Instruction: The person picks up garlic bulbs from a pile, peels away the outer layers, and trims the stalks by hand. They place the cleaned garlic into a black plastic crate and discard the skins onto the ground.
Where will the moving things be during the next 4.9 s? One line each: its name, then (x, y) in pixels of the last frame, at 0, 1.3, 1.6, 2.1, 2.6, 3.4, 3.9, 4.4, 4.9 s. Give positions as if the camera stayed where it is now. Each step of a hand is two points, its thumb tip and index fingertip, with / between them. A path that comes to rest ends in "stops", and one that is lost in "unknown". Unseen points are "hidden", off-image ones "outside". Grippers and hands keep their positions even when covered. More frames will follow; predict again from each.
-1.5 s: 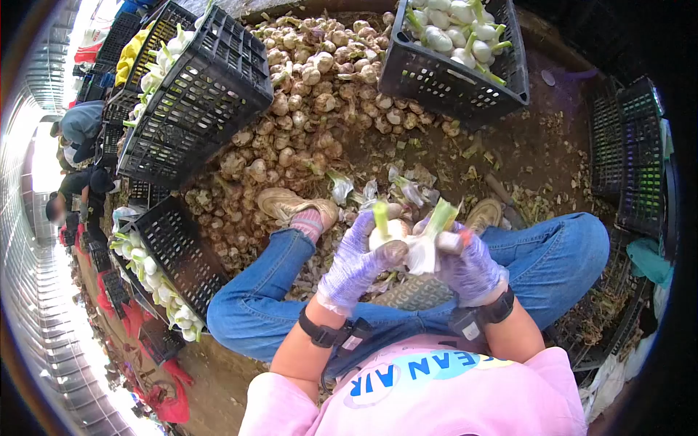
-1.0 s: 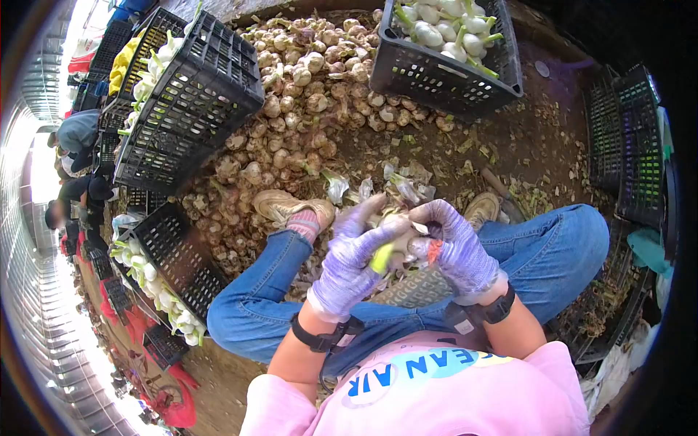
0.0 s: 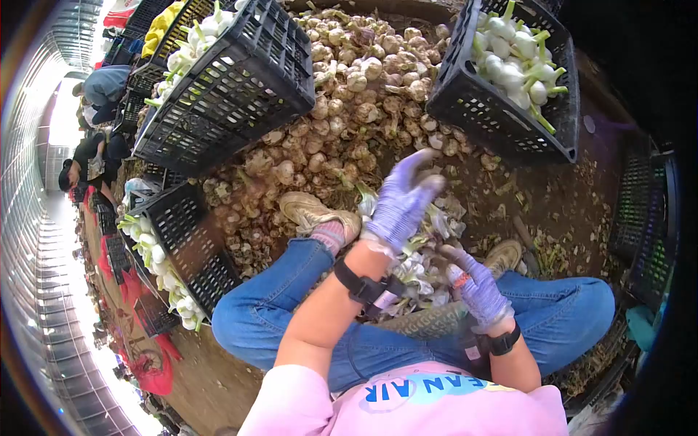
garlic bulb: hidden (445, 289) (438, 308) (432, 290) (439, 296) (432, 306) (431, 296) (431, 285) (438, 282)
left hand: (437, 183)/(425, 154) (448, 322)/(441, 258) (441, 336)/(436, 280) (418, 298)/(427, 256) (437, 337)/(436, 253) (441, 327)/(431, 277) (424, 299)/(423, 251) (425, 307)/(429, 245) (425, 281)/(429, 241)
right hand: (449, 275)/(444, 252) (473, 278)/(460, 264) (467, 306)/(457, 287) (474, 294)/(462, 284) (478, 269)/(483, 240) (459, 304)/(452, 290) (483, 294)/(462, 275) (492, 279)/(477, 265) (451, 304)/(460, 283)

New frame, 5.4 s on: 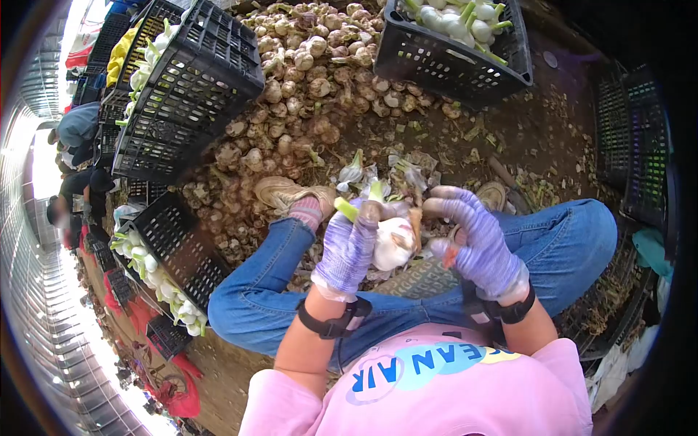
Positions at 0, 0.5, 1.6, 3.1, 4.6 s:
garlic bulb: (392, 242) (375, 241) hidden hidden hidden
left hand: (375, 204)/(389, 210) (355, 193)/(377, 214) (319, 145)/(308, 126) (360, 225)/(395, 207) (380, 250)/(382, 214)
right hand: (433, 244)/(432, 207) (422, 279)/(415, 268) (416, 210)/(407, 206) (421, 241)/(408, 222) (469, 181)/(458, 175)

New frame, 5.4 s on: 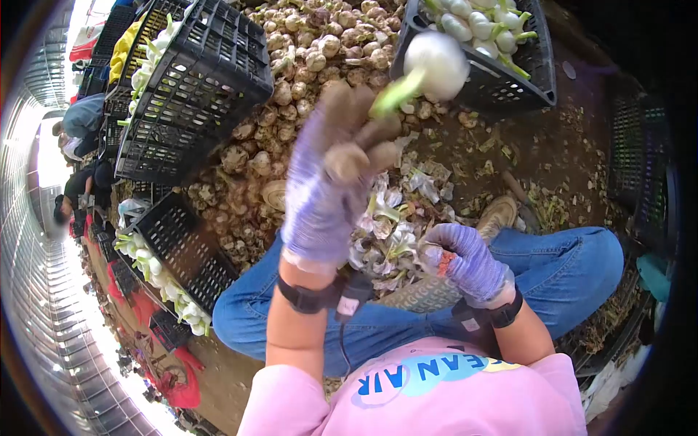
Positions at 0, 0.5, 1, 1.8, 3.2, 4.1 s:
garlic bulb: hidden hidden (398, 202) (400, 275) (373, 230) hidden
left hand: (353, 148)/(353, 105) (331, 162)/(337, 150) (405, 230)/(387, 180) (372, 249)/(411, 241) (355, 243)/(360, 208) (348, 102)/(326, 87)
right hand: (425, 257)/(421, 251) (425, 212)/(427, 194) (428, 217)/(423, 199) (432, 286)/(426, 267) (522, 243)/(532, 207) (435, 220)/(427, 207)

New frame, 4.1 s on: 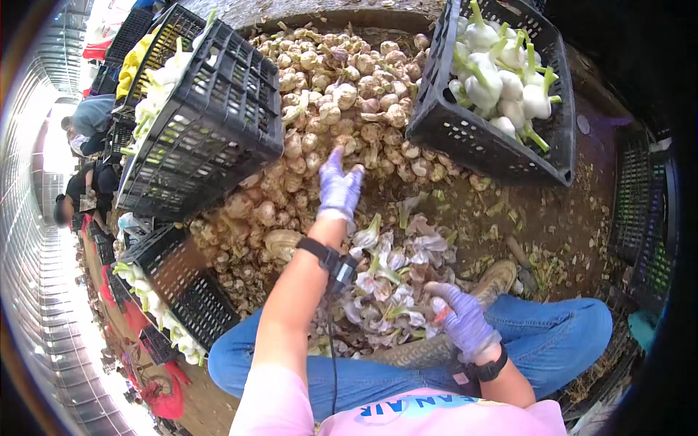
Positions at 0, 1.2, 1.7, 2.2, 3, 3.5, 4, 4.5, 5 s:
garlic bulb: hidden (408, 364) (405, 362) (410, 350) (415, 339) (403, 355) (366, 350) (346, 304) hidden
left hand: (361, 167)/(338, 146) (409, 390)/(408, 337) (407, 388)/(405, 323) (382, 338)/(422, 325) (399, 342)/(416, 322) (387, 346)/(412, 315) (347, 329)/(378, 303) (307, 284)/(340, 267) (256, 195)/(261, 186)
right hand: (435, 306)/(430, 290) (435, 365)/(429, 343) (431, 373)/(428, 344) (446, 354)/(441, 332) (426, 349)/(428, 321) (466, 369)/(434, 348) (431, 366)/(443, 328) (395, 394)/(394, 381) (416, 350)/(413, 337)

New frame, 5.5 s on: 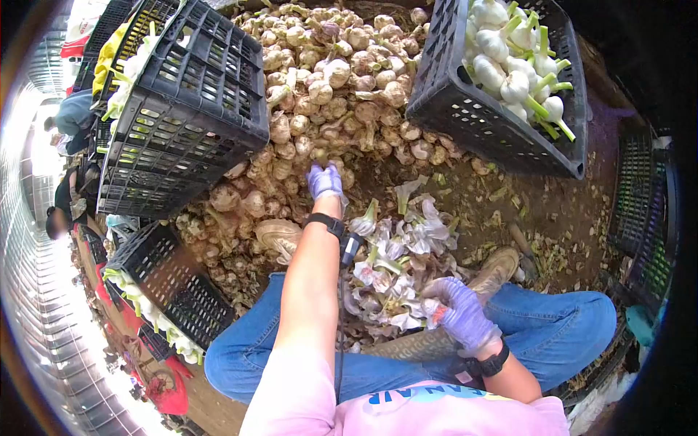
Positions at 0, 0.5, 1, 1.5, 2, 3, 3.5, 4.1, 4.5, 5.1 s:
garlic bulb: hidden (424, 327) (413, 389) (408, 381) (417, 363) (556, 242) hidden hidden hidden hidden
garlic bulb: hidden hidden hidden hidden hidden hidden hidden (435, 320) (427, 378) (417, 358)
left hand: (332, 163)/(318, 161) (431, 352)/(427, 294) (420, 414)/(415, 364) (422, 388)/(409, 340) (400, 372)/(406, 359) (390, 355)/(393, 227) (346, 177)/(333, 163) (439, 344)/(440, 287) (422, 378)/(445, 366) (399, 349)/(427, 327)
right hand: (427, 307)/(428, 296) (440, 337)/(444, 310) (438, 389)/(434, 369) (483, 369)/(443, 350) (501, 350)/(487, 327) (421, 370)/(424, 363) (435, 306)/(437, 283) (464, 332)/(466, 301) (444, 374)/(442, 353) (439, 369)/(437, 351)

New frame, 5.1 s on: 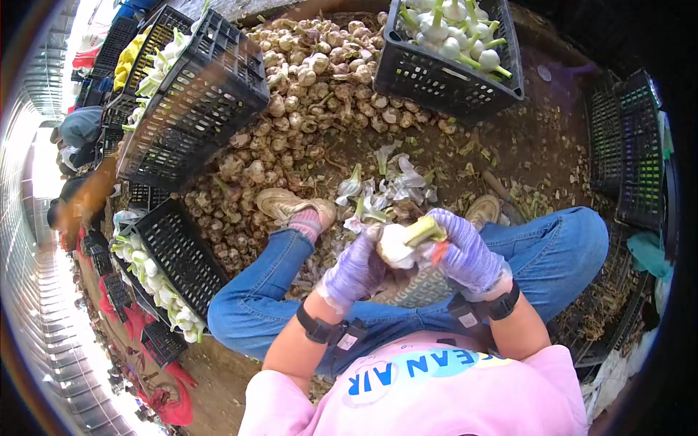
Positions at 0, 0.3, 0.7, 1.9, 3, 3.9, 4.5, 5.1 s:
garlic bulb: hidden hidden hidden hidden (402, 245) (401, 235) (401, 230) (394, 227)
left hand: (372, 217)/(403, 222) (378, 220)/(392, 209) (385, 235)/(390, 203) (320, 159)/(305, 151) (416, 274)/(394, 221) (390, 235)/(392, 211) (395, 217)/(390, 212) (399, 231)/(400, 211)
right hand: (422, 256)/(415, 238) (452, 233)/(420, 223) (455, 223)/(424, 219) (414, 217)/(407, 204) (421, 243)/(417, 228) (416, 238)/(409, 225) (416, 241)/(408, 218) (455, 219)/(417, 215)

